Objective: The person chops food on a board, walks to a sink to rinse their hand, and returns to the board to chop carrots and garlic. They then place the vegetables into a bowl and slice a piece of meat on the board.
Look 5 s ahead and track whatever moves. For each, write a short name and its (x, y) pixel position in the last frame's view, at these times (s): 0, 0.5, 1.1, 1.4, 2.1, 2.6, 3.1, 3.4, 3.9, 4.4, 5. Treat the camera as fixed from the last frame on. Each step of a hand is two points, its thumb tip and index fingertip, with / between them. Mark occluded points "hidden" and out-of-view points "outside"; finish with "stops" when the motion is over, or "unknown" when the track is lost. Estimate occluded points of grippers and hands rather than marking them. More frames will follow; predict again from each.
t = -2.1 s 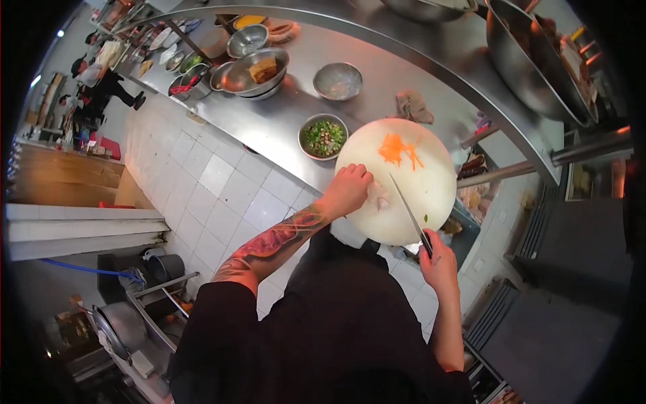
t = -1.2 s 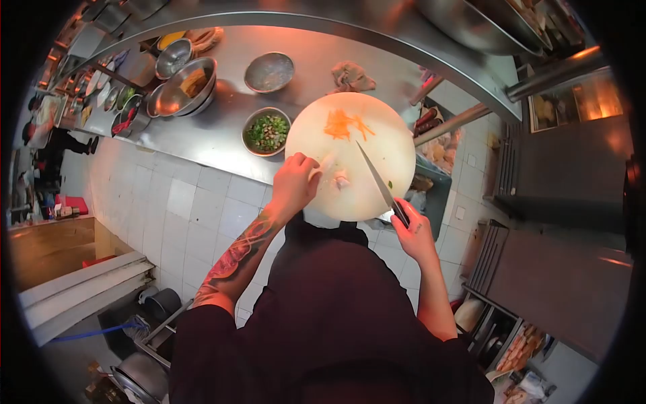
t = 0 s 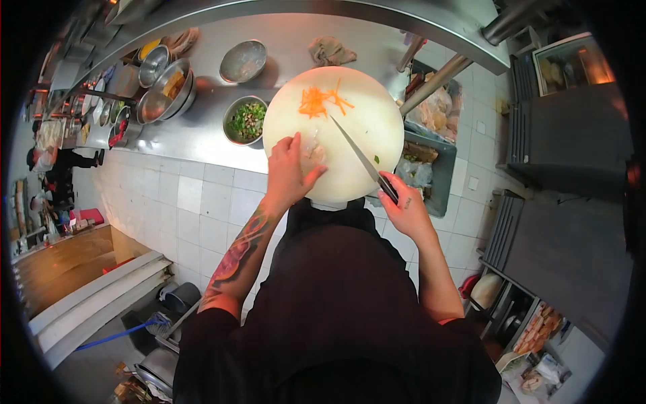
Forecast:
chef's knife with dark handle: (366, 164) (357, 161) (342, 157) (333, 153) (318, 142) (316, 150) (314, 153) (306, 150) (308, 161) (300, 155) (299, 160)
left hand: (316, 161)/(302, 135) (323, 157)/(319, 135) (324, 158)/(327, 153) (320, 161)/(323, 155) (313, 164)/(318, 157) (310, 167)/(313, 163) (305, 169)/(309, 162) (304, 169)/(309, 163) (300, 173)/(305, 166) (297, 174)/(300, 168) (293, 177)/(297, 170)
right hand: (382, 192)/(382, 173) (377, 183)/(377, 170) (361, 178)/(371, 174) (353, 171)/(364, 168) (336, 161)/(347, 158) (336, 171)/(347, 167) (330, 168)/(342, 165) (327, 171)/(339, 167) (326, 179)/(337, 175) (317, 172)/(328, 169) (319, 182)/(331, 178)

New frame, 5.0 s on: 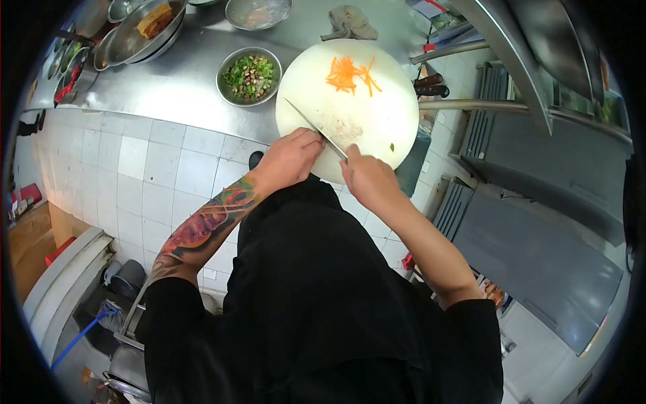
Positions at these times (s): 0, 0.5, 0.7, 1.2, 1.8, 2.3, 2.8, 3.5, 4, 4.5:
chef's knife with dark handle: (325, 137) (318, 132) (332, 153) (317, 142) (346, 141) (344, 144) (337, 151) (330, 134) (328, 132) (324, 140)
left hand: (313, 155)/(321, 149) (310, 157)/(318, 151) (308, 158)/(315, 152) (307, 160)/(315, 153) (313, 149)/(313, 139) (322, 157)/(330, 151) (317, 158)/(325, 153) (316, 159)/(321, 153) (311, 165)/(316, 159) (308, 171)/(315, 165)
right hand: (348, 166)/(360, 164) (338, 153)/(349, 149) (350, 173)/(361, 169) (337, 166)/(350, 162) (361, 164)/(371, 162) (363, 171)/(373, 168) (357, 169)/(364, 165) (349, 156)/(358, 152) (345, 160)/(354, 156) (344, 164)/(349, 155)

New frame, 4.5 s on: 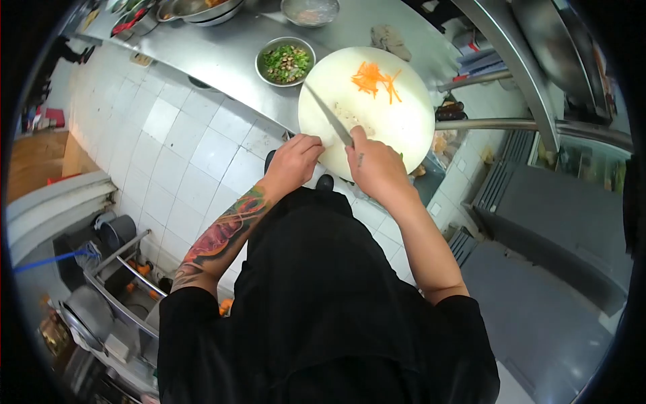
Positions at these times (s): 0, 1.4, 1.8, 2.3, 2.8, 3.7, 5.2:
chef's knife with dark handle: (335, 122) (336, 124) (329, 132) (347, 114) (378, 126) (343, 111) (353, 118)
pale onion pieces: (353, 117) (353, 117) (353, 117) (337, 127) (354, 136) (336, 135) (347, 135)
left hand: (314, 153)/(322, 147) (311, 170)/(316, 165) (313, 169)/(319, 165) (325, 167)/(332, 160) (336, 129)/(347, 121) (320, 158)/(328, 152) (336, 157)/(341, 144)
right hand: (348, 149)/(356, 142) (347, 148)/(356, 145) (343, 149)/(351, 145) (356, 138)/(366, 132) (385, 152)/(392, 147) (354, 126)/(363, 123) (370, 136)/(377, 136)

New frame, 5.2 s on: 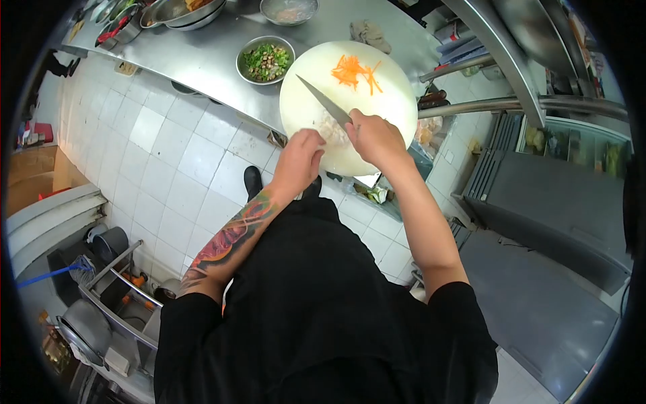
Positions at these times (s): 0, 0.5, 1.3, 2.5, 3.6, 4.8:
chef's knife with dark handle: (334, 110) (320, 120) (388, 144) (319, 153) (301, 133) (375, 143)
pale onion pieces: (330, 130) (262, 60) stops
orange carrot pieces: (353, 72) (353, 72) (353, 72) (353, 72) (353, 72) (336, 82)
left hand: (319, 150)/(323, 137) (317, 160)/(323, 155) (333, 151)/(324, 98) (352, 127)/(363, 118) (303, 108)/(322, 90) (335, 96)/(350, 84)
right hand: (351, 126)/(359, 127) (339, 137)/(347, 137) (393, 178)/(397, 161) (309, 152)/(303, 159) (301, 152)/(295, 160) (375, 164)/(376, 165)

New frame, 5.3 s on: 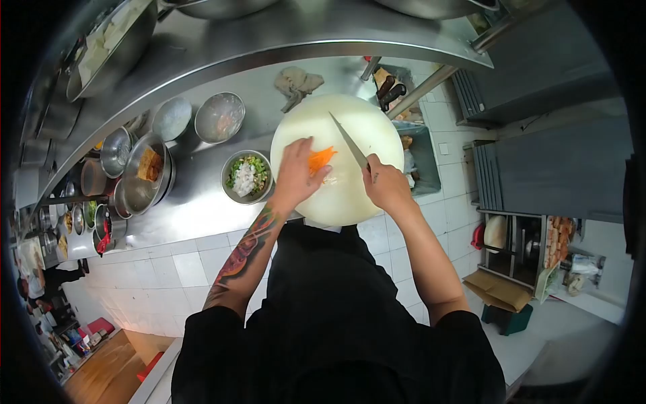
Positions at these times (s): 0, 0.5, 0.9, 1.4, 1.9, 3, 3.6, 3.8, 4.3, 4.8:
chef's knife with dark handle: (356, 153) (345, 151) (338, 152) (311, 155) (309, 171) (303, 167) (294, 171) (294, 177) (296, 182) (364, 134)
orange carrot pieces: (320, 159) (335, 155) (333, 150) (330, 150) (332, 150) (325, 156) (322, 158) stops
left hand: (326, 165)/(311, 138) (333, 159)/(335, 148) (329, 162)/(333, 154) (327, 168)/(328, 157) (322, 171)/(321, 163) (311, 177)/(310, 172) (303, 182)/(305, 177) (300, 183)/(302, 179) (295, 193)/(297, 184) (319, 197)/(299, 159)
right hand: (366, 169)/(373, 166) (364, 173)/(371, 171) (359, 173)/(364, 168) (348, 168)/(355, 163) (347, 179)/(355, 174) (333, 184)/(340, 180) (326, 190)/(332, 185) (325, 192)/(331, 187) (330, 203)/(338, 191) (376, 157)/(377, 140)

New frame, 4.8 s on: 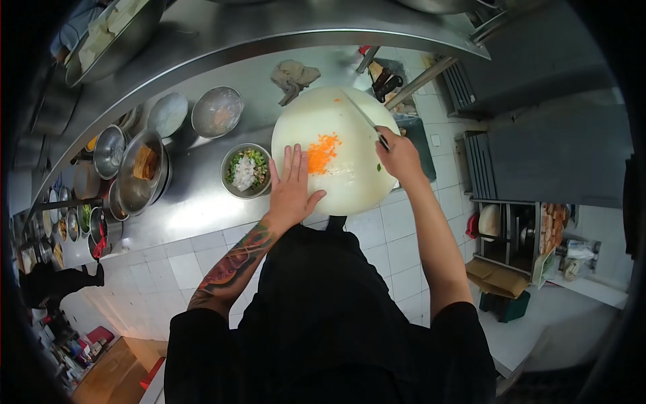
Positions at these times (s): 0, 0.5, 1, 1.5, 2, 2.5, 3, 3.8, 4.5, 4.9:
chef's knife with dark handle: (369, 122) (352, 172) (305, 200) (356, 149) (354, 134) (364, 147) stops
orange carrot pieces: (322, 154) (318, 163) (281, 168) (245, 174) (229, 202) (124, 294) (68, 261) (54, 243) stops
small steel bowl of chopped green vegetables: (247, 171) (247, 171) (247, 171) (247, 171) (224, 205) (117, 300) (67, 261) (54, 243) stops
steel bowl with pink meat and plastic wrap: (217, 112) (217, 112) (217, 112) (217, 112) (217, 112) (217, 112) (217, 112) (217, 112) (221, 114) (199, 248)
left hand: (323, 187)/(302, 150) (324, 181)/(303, 145) (315, 151)/(309, 129) (221, 163)/(200, 150) (218, 220)/(221, 218) (127, 308)/(130, 310) (136, 342)/(140, 339) (220, 369)/(218, 367) (158, 288)/(151, 280) (204, 265)/(197, 254)
right hand: (377, 146)/(377, 130) (367, 194)/(364, 182) (307, 193)/(305, 199) (365, 178)/(365, 161) (335, 174)/(330, 161) (129, 290)/(126, 279) (70, 257)/(70, 253) (142, 319)/(144, 314) (235, 121)/(242, 120) (195, 177)/(205, 174)

